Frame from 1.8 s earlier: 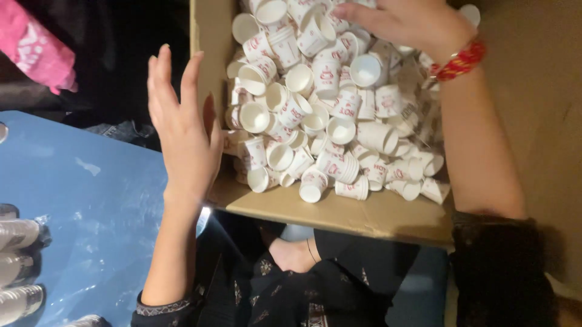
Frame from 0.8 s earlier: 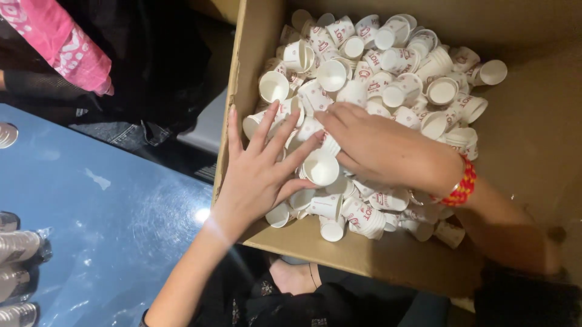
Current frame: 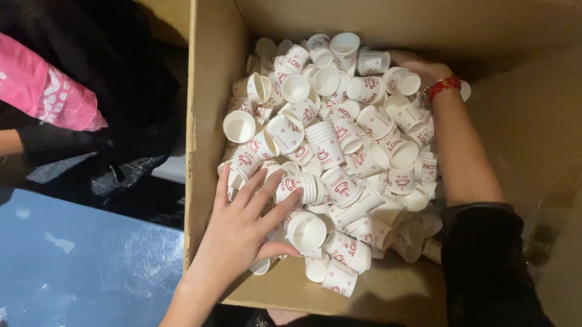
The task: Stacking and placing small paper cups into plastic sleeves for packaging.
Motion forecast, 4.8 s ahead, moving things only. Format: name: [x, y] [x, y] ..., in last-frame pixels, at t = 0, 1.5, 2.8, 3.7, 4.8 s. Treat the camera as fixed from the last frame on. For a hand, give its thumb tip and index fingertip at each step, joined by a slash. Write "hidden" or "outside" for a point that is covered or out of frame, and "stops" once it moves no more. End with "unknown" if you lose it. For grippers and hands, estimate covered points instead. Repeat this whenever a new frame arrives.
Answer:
left hand: [301, 253]/[295, 191] [291, 240]/[289, 172] [295, 226]/[294, 168] [298, 217]/[280, 172] [299, 206]/[298, 172]
right hand: [382, 64]/[375, 66] [337, 113]/[327, 107] [346, 53]/[299, 78] [337, 117]/[336, 116] unknown

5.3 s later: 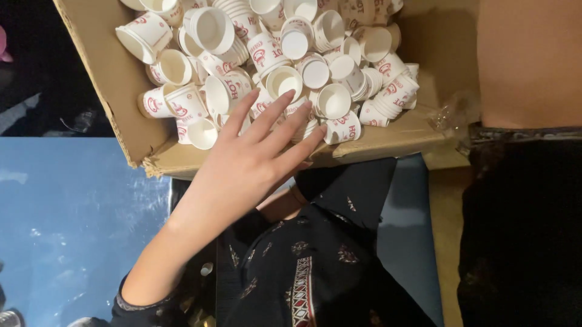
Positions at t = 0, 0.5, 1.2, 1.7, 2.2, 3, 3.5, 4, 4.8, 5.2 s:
stack of white paper cups: hidden hidden hidden hidden hidden hidden hidden hidden [391, 96] [408, 97]
clear printed plastic sleeve: hidden hidden hidden hidden outside outside outside [411, 249] [411, 67] [411, 67]
left hand: [283, 155]/[312, 119] [284, 148]/[307, 113] [306, 203]/[333, 189] [273, 224]/[298, 222] [291, 216]/[313, 209] [303, 201]/[316, 196] [299, 205]/[317, 201] [277, 223]/[291, 211] [293, 216]/[305, 201] [372, 290]/[402, 279]

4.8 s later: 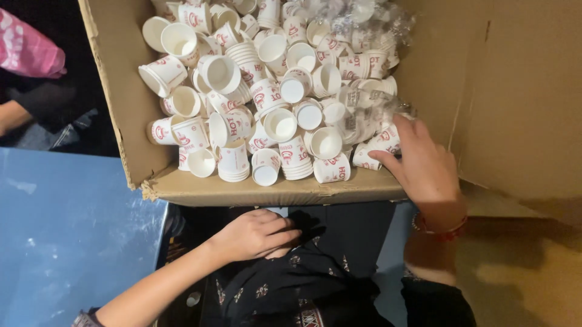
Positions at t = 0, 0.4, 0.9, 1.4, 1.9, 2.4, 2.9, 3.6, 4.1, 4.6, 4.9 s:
stack of white paper cups: [380, 145] [393, 148] [303, 190] [287, 150] [264, 148] [265, 209] [271, 242] [232, 236] [138, 245] [244, 273] [263, 245]
white paper cup with red print: hidden hidden hidden [327, 158] [336, 113] [281, 192] [291, 238] hidden hidden hidden hidden
left hand: [289, 248]/[301, 234] [360, 321]/[388, 310] [275, 233]/[251, 201] [275, 172]/[275, 175] [282, 164]/[257, 125] [281, 215]/[254, 182] [285, 254]/[268, 240] [249, 233]/[210, 241] [162, 239]/[107, 246] [256, 281]/[236, 253] [273, 264]/[255, 233]
right hand: [374, 154]/[398, 119] [379, 156]/[407, 116] [302, 206]/[325, 170] [313, 173]/[333, 148] [331, 135]/[343, 113] [296, 208]/[295, 198] [281, 251]/[286, 241] [337, 186]/[347, 168] [346, 187]/[355, 175] [347, 180]/[354, 168] [339, 182]/[348, 179]

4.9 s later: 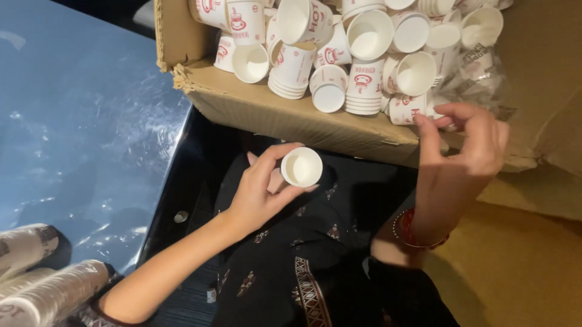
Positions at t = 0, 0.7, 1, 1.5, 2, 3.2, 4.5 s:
stack of white paper cups: [301, 167] [296, 170] [285, 154] [288, 151] [283, 151] [286, 150] [291, 148]
white paper cup with red print: [409, 109] [302, 167] hidden hidden hidden hidden hidden
white paper cup with red print: [328, 88] [328, 88] [342, 88] [325, 121] [288, 148] hidden hidden
left hand: [306, 189]/[298, 151] [303, 187]/[292, 147] [297, 174]/[281, 129] [299, 171]/[268, 118] [294, 171]/[279, 139] [295, 171]/[277, 127] [299, 171]/[286, 130]
right hand: [424, 117]/[442, 114] [312, 190]/[308, 177] [333, 98]/[343, 68] [333, 139]/[336, 107] [344, 141]/[344, 127] [384, 62]/[397, 49] [314, 161]/[309, 151]

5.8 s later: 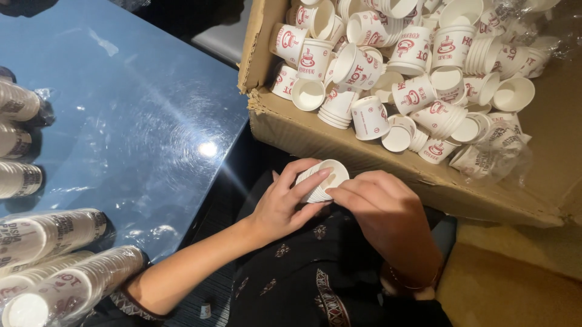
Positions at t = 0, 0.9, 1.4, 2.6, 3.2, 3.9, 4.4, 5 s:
short stack of nested paper cups: [440, 118] [417, 121] [353, 167] hidden hidden hidden hidden hidden
white paper cup with red print: [370, 118] [370, 118] [370, 118] [359, 162] hidden hidden hidden hidden
white paper cup with red print: [414, 94] [414, 94] [414, 94] [414, 94] [394, 87] [365, 173] hidden hidden
white paper cup with red print: hidden hidden hidden hidden hidden hidden [384, 93] [358, 155]
left hand: [325, 205]/[327, 170] [323, 199]/[320, 165] [324, 198]/[320, 163] [322, 203]/[307, 157] [322, 202]/[308, 157] [327, 209]/[317, 167] [327, 210]/[310, 165] [312, 198]/[320, 156]
right hand: [352, 197]/[342, 183] [436, 143]/[436, 107] [350, 184]/[362, 155] [388, 139]/[382, 128] [384, 112]/[393, 80] [385, 160]/[379, 150] [379, 119]/[378, 88] [357, 182]/[355, 148]

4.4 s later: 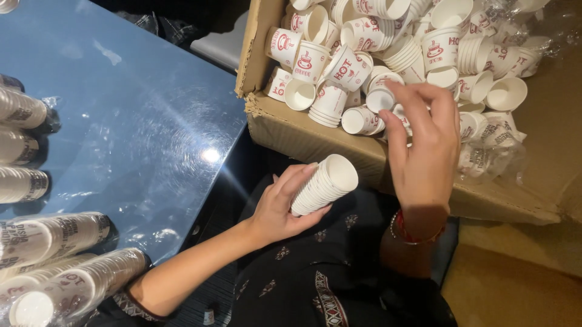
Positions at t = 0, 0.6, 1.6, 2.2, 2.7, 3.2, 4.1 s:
stack of white paper cups: [323, 185] [318, 190] [134, 258] [125, 246] stops
clear printed plastic sleeve: [493, 148] [493, 148] [493, 148] [493, 148] [493, 148] [493, 148] [331, 248]
white paper cup with red print: [382, 96] [357, 156] hidden hidden hidden hidden hidden
left hand: [326, 211]/[310, 166] [312, 199]/[320, 157] [159, 251]/[96, 265] [141, 290]/[97, 308] [142, 259]/[97, 256] [268, 245]/[252, 231] [336, 275]/[313, 269]
right hand: [377, 122]/[377, 91] [356, 183]/[353, 150] [169, 251]/[140, 226] [149, 266]/[136, 233] [168, 254]/[151, 217] [494, 132]/[511, 112] [332, 239]/[337, 234]

